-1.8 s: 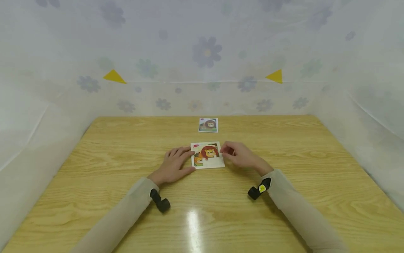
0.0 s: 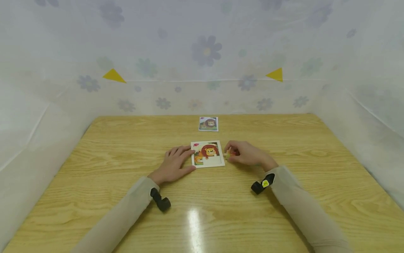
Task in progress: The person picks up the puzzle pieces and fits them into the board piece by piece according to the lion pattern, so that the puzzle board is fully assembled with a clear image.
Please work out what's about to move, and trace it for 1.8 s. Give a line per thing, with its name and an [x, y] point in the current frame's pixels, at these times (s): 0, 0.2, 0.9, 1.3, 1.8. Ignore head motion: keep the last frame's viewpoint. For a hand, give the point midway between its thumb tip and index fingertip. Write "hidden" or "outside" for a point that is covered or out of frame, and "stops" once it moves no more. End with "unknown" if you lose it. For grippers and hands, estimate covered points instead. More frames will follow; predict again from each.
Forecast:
yellow-orange and green puzzle piece: [228, 155] [220, 154] [206, 159] stops
right hand: [228, 156] [220, 154] [205, 157] [208, 157] [209, 157]

